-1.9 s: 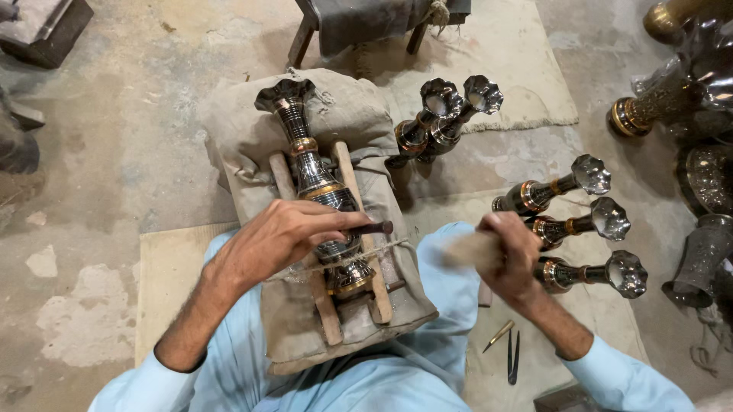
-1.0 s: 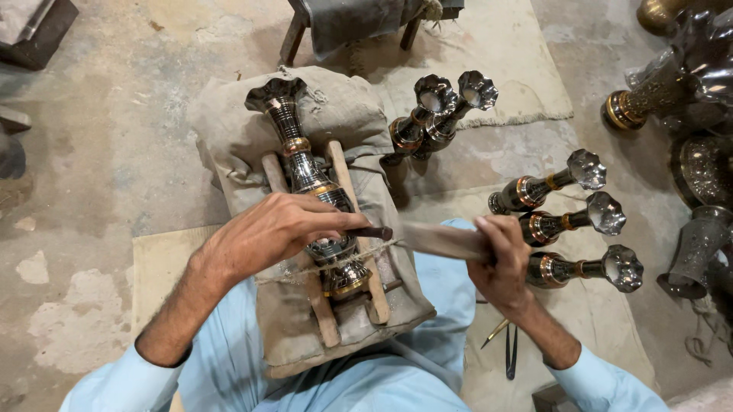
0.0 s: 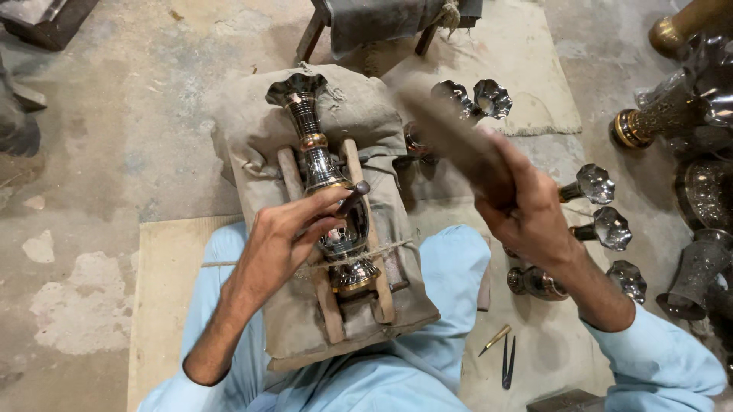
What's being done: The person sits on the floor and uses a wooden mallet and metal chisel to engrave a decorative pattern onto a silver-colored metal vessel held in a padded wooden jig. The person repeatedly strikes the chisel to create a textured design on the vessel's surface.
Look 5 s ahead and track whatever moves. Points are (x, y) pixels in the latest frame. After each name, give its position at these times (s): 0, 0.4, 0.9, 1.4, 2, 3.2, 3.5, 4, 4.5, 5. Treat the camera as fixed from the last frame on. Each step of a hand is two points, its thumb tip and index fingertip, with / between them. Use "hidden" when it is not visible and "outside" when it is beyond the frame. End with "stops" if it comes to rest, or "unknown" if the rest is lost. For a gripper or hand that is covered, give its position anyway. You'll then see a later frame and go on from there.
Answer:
wooden mallet stick: (458, 140) (391, 161) (380, 160) (422, 173) (425, 194) (389, 109) (375, 110) (387, 133) (238, 84) (290, 81)
dark metal chisel: (352, 198) (337, 197) (326, 199) (318, 205) (348, 188) (306, 184) (303, 186) (267, 188) (264, 192) (295, 185)
left hand: (337, 225)/(343, 187) (330, 223)/(326, 185) (322, 224)/(316, 189) (318, 222)/(311, 187) (333, 217)/(343, 175) (317, 209)/(297, 173) (316, 209)/(293, 174) (301, 206)/(262, 184) (299, 211)/(260, 189) (315, 213)/(286, 179)
right hand: (480, 191)/(474, 135) (468, 182)/(435, 133) (461, 171)/(415, 126) (498, 202)/(459, 144) (474, 226)/(453, 175) (459, 149)/(434, 88) (443, 118)/(395, 73) (436, 119)/(387, 99) (345, 79)/(275, 59) (409, 119)/(351, 63)

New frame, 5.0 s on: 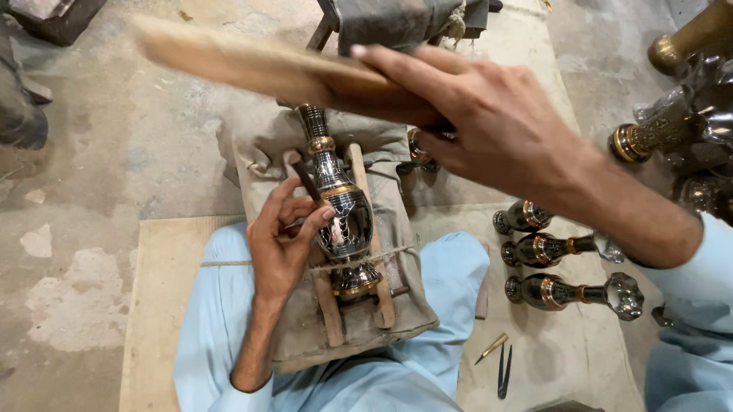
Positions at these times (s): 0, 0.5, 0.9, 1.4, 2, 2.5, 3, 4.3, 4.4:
wooden mallet stick: (315, 82) (406, 121) (407, 123) (433, 170) (466, 183) (488, 197) (469, 105) (315, 76) (369, 113)
dark metal chisel: (308, 184) (337, 187) (334, 192) (335, 186) (383, 201) (385, 208) (349, 184) (296, 183) (296, 183)
left hand: (327, 213)/(300, 179) (338, 215)/(329, 175) (336, 220)/(327, 181) (340, 213)/(332, 170) (356, 224)/(384, 188) (356, 226)/(383, 195) (342, 213)/(341, 174) (322, 204)/(289, 178) (324, 206)/(292, 181)
right hand: (426, 123)/(375, 68) (473, 163)/(443, 100) (470, 159)/(448, 105) (489, 203)/(460, 155) (483, 222)/(490, 177) (491, 212)/(500, 179) (490, 173)/(481, 117) (420, 99)/(358, 56) (414, 98)/(352, 76)

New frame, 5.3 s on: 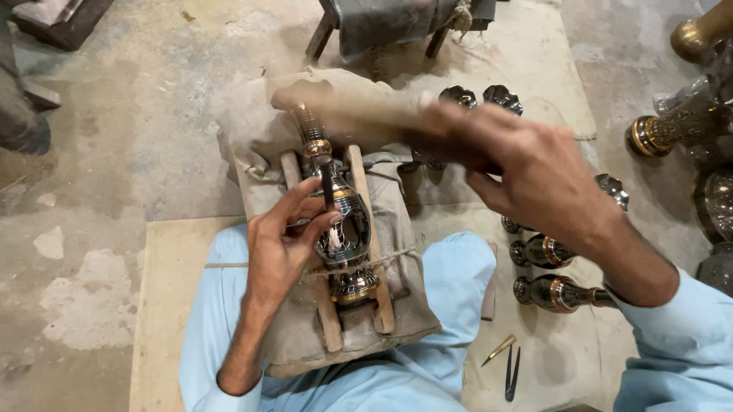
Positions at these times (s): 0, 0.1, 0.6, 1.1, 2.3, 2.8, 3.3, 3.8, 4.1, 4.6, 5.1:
wooden mallet stick: (401, 122) (400, 148) (424, 170) (429, 198) (449, 211) (437, 150) (422, 101) (445, 104) (457, 152) (435, 208) (415, 247)
dark metal chisel: (328, 188) (330, 190) (352, 199) (313, 198) (317, 172) (342, 156) (341, 159) (359, 161) (381, 170) (400, 186) (398, 185)
left hand: (334, 216)/(318, 179) (336, 219)/(323, 179) (342, 228)/(346, 185) (316, 216)/(309, 178) (335, 198)/(307, 154) (356, 190)/(337, 147) (350, 190)/(332, 148) (360, 194)/(353, 152) (370, 201)/(378, 162) (377, 209)/(404, 174) (373, 213)/(399, 178)
right hand: (461, 162)/(429, 98) (471, 167)/(432, 119) (481, 193)/(468, 146) (477, 237)/(463, 183) (403, 262)/(406, 243) (460, 192)/(466, 142) (470, 136)/(451, 77) (465, 169)/(462, 110) (469, 199)/(475, 142) (451, 244)/(469, 201) (430, 276)/(429, 227)

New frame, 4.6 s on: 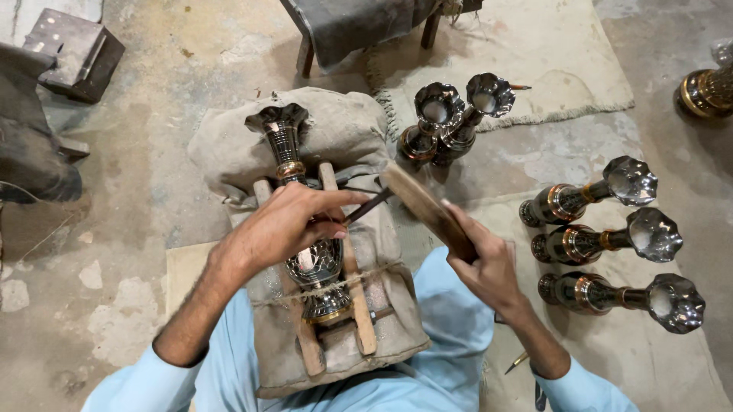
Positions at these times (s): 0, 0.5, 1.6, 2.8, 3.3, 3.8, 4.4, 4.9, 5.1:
wooden mallet stick: (433, 214) (414, 258) (420, 218) (401, 95) (380, 107) (384, 163) (326, 109) (342, 94) (360, 121)
dark metal chisel: (365, 207) (368, 205) (361, 209) (310, 194) (304, 195) (278, 187) (273, 187) (289, 182) (297, 181)
left hand: (345, 233)/(368, 194) (344, 236)/(368, 197) (335, 234)/(358, 199) (312, 227)/(304, 185) (307, 231)/(295, 191) (301, 218)/(274, 183) (298, 214)/(269, 183) (306, 217)/(282, 183) (310, 218)/(289, 177)
right hand: (455, 250)/(468, 202) (434, 286)/(424, 237) (433, 257)/(442, 219) (446, 177)/(416, 112) (435, 171)/(400, 111) (435, 191)/(399, 141) (400, 114)/(331, 79) (412, 132)/(358, 82) (429, 144)/(387, 93)

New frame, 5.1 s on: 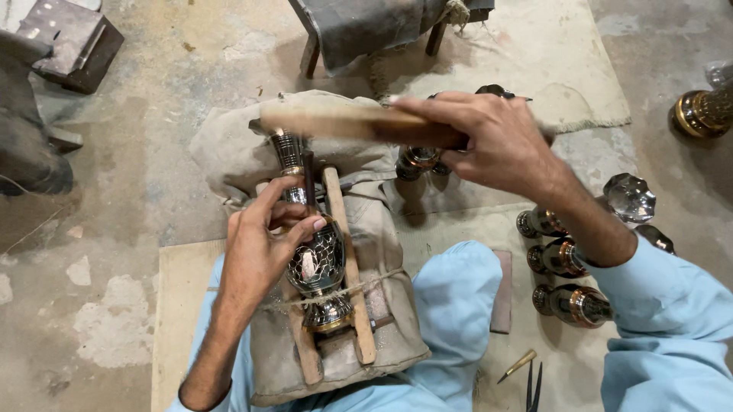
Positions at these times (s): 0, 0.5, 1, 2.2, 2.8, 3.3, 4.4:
wooden mallet stick: (378, 125) (408, 129) (417, 224) (414, 167) (377, 109) (369, 110) (356, 108)
dark metal chisel: (309, 183) (332, 185) (360, 199) (335, 190) (312, 185) (302, 192) (282, 187)
left hand: (321, 221)/(301, 178) (330, 224)/(326, 177) (341, 230)/(361, 188) (330, 226)/(330, 178) (325, 223)/(305, 183) (321, 223)/(299, 189) (312, 216)/(281, 188)
right hand: (446, 152)/(408, 99) (447, 186)/(432, 131) (456, 249)/(433, 205) (460, 195)/(442, 138) (442, 143)/(402, 93) (430, 132)/(378, 85) (408, 91)/(328, 77)

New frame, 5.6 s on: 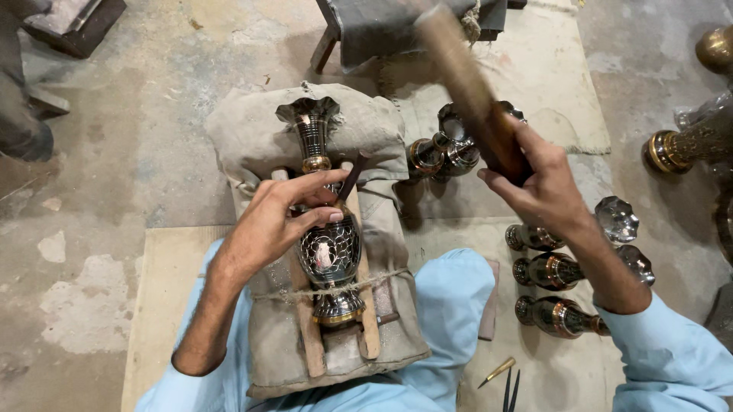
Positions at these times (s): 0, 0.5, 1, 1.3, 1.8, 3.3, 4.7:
wooden mallet stick: (475, 97) (430, 73) (366, 77) (335, 41) (398, 104) (384, 84) (363, 218)
dark metal chisel: (350, 181) (334, 169) (295, 173) (290, 170) (316, 175) (307, 171) (268, 244)
left hand: (339, 215)/(347, 166) (337, 214)/(327, 163) (320, 210)/(296, 176) (316, 207)/(286, 172) (327, 209)/(312, 164) (319, 209)/(301, 169) (273, 272)/(272, 235)
right hand: (484, 175)/(485, 117) (468, 149)/(445, 96) (438, 109)/(378, 53) (421, 88)/(359, 23) (457, 130)/(409, 85) (445, 111)/(391, 62) (380, 272)/(360, 205)

